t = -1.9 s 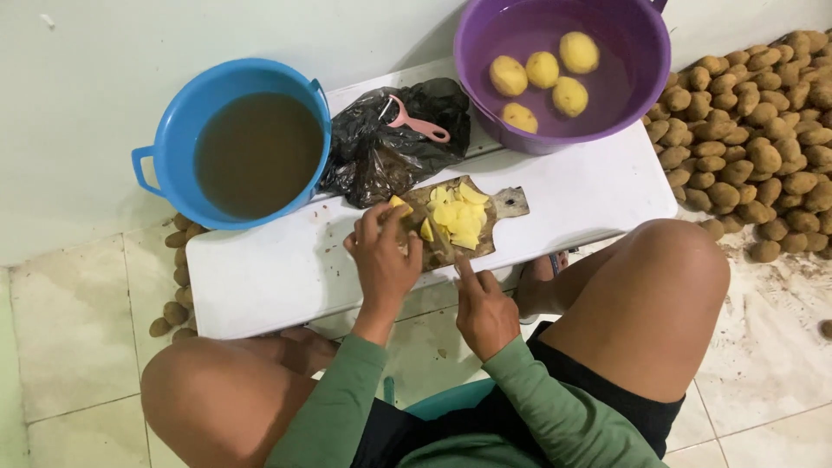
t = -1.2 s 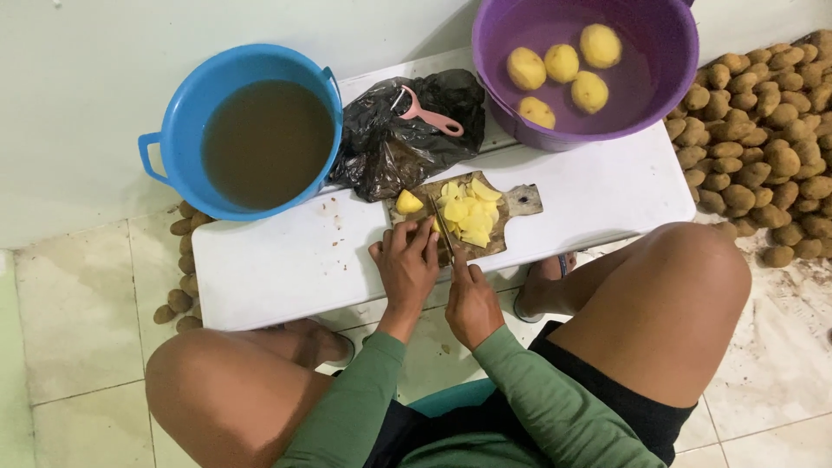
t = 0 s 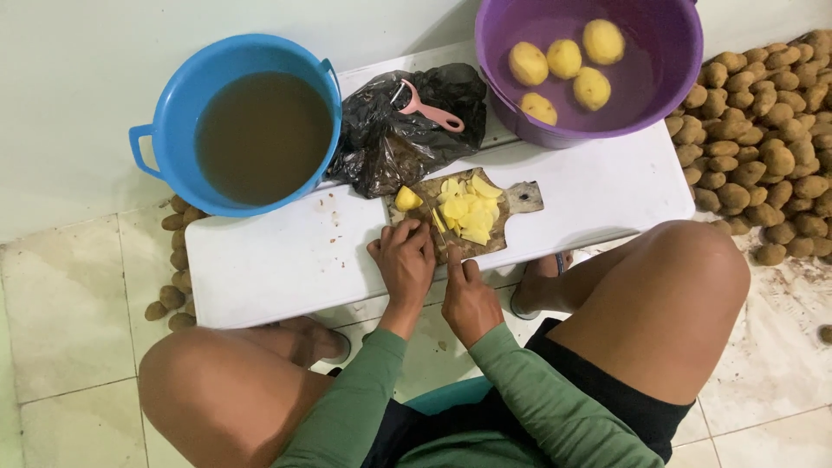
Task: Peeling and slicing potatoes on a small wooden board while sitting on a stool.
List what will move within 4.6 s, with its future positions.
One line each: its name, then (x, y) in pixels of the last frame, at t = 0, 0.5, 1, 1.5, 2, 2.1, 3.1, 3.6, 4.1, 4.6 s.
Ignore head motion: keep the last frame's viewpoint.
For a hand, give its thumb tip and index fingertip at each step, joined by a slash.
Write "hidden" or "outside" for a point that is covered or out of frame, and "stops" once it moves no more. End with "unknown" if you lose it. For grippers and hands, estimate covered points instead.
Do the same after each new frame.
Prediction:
kitchen knife: (441, 231) (435, 216) (446, 223) (444, 233) (442, 233) (443, 233) (449, 231) (444, 232) (437, 225) (435, 213)

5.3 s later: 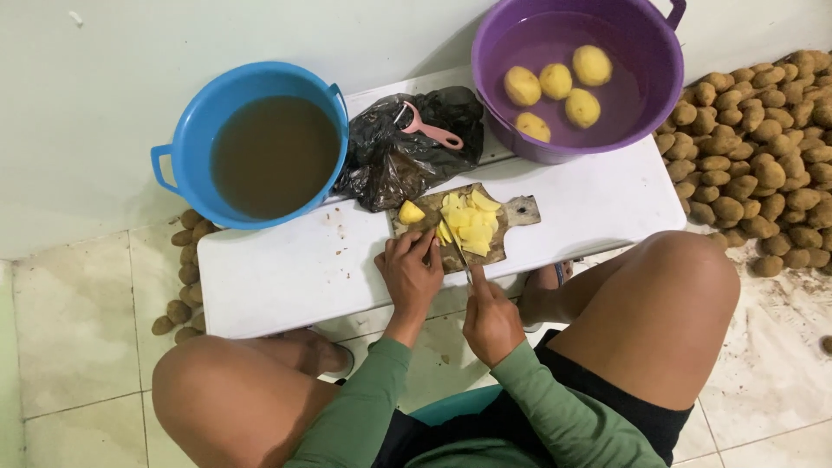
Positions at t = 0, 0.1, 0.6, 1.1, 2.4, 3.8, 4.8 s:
kitchen knife: (455, 244) (452, 243) (449, 248) (447, 249) (437, 228) (465, 253) (455, 244)
left hand: (434, 241)/(433, 234) (434, 241)/(432, 236) (434, 240)/(432, 237) (431, 243)/(433, 238) (435, 240)/(435, 235) (441, 241)/(436, 236) (423, 228)/(420, 208)
right hand: (474, 298)/(474, 265) (469, 297)/(468, 261) (461, 293)/(460, 257) (459, 293)/(457, 257) (454, 286)/(456, 247) (490, 305)/(486, 271) (469, 286)/(469, 256)

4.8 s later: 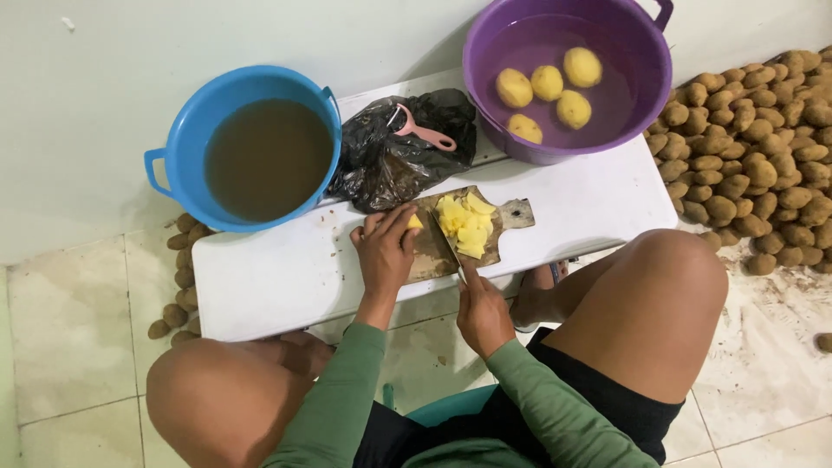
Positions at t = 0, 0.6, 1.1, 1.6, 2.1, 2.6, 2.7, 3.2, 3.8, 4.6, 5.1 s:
kitchen knife: (450, 244) (435, 250) (434, 239) (431, 238) (432, 239) (431, 238) (430, 238) (426, 231) (449, 253) (432, 246) (437, 247)
peeled potato chunk: (413, 221) (419, 238) stops
left hand: (418, 229)/(415, 208) (419, 249)/(413, 231) (421, 245)/(415, 227) stops
right hand: (464, 286)/(464, 257) (448, 285)/(446, 267) (448, 274)/(448, 257) (446, 276)/(446, 258) (450, 282)/(451, 260) (444, 279)/(446, 259) (441, 277)/(445, 255) (439, 271)/(441, 252) (464, 294)/(467, 276) (443, 284)/(448, 262) (452, 290)/(456, 268)

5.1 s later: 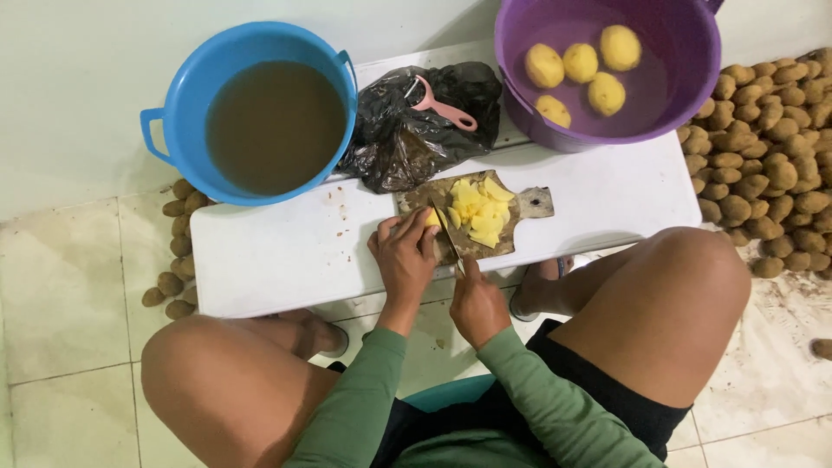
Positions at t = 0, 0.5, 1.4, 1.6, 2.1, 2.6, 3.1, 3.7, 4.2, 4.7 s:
kitchen knife: (447, 234) (450, 233) (443, 229) (443, 228) (443, 231) (438, 220) (462, 256) (476, 237) (530, 302) (454, 232)
left hand: (436, 227)/(430, 211) (433, 227)/(429, 210) (432, 228)/(427, 213) (432, 227)/(427, 212) (430, 228)/(428, 214) (434, 226)/(429, 212) (434, 229)/(429, 212) (463, 240)/(465, 225) (445, 234)/(442, 207) (438, 233)/(426, 215)
right hand: (461, 280)/(465, 257) (464, 270)/(465, 262) (454, 274)/(460, 255) (455, 273)/(460, 254) (452, 270)/(458, 250) (448, 261)/(456, 241) (482, 292)/(483, 285) (496, 276)/(494, 247) (531, 316)/(528, 283) (475, 271)/(468, 241)

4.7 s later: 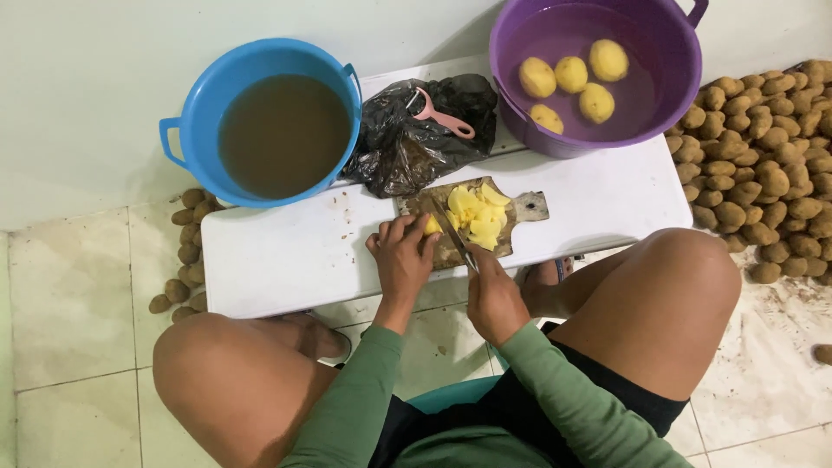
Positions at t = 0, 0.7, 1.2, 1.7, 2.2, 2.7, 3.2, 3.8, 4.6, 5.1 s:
kitchen knife: (452, 234) (441, 224) (442, 225) (440, 231) (435, 220) (454, 240) (442, 232) (441, 226) (440, 229) (435, 222)
right hand: (474, 271)/(467, 242) (463, 279)/(454, 240) (462, 288)/(453, 246) (458, 288)/(449, 247) (455, 282)/(447, 240) (472, 296)/(465, 255) (460, 295)/(453, 253) (459, 289)/(452, 247) (457, 290)/(450, 248) (452, 281)/(446, 241)

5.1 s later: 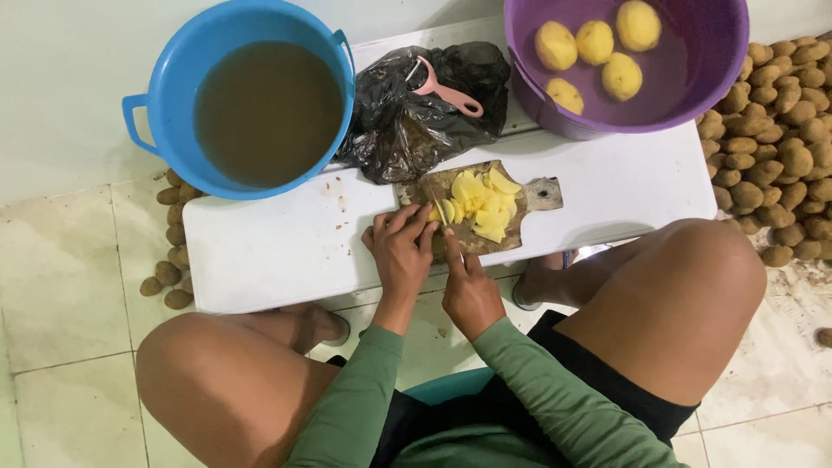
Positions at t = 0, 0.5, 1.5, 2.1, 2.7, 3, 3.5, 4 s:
kitchen knife: (438, 211) (440, 211) (443, 219) (443, 228) (443, 220) (455, 220) (444, 218) (443, 225)
right hand: (456, 274)/(450, 231) (462, 282)/(454, 237) (463, 288)/(457, 243) (457, 288)/(452, 241) (464, 291)/(460, 242) (476, 283)/(472, 241) (464, 282)/(458, 239) (458, 285)/(452, 241)

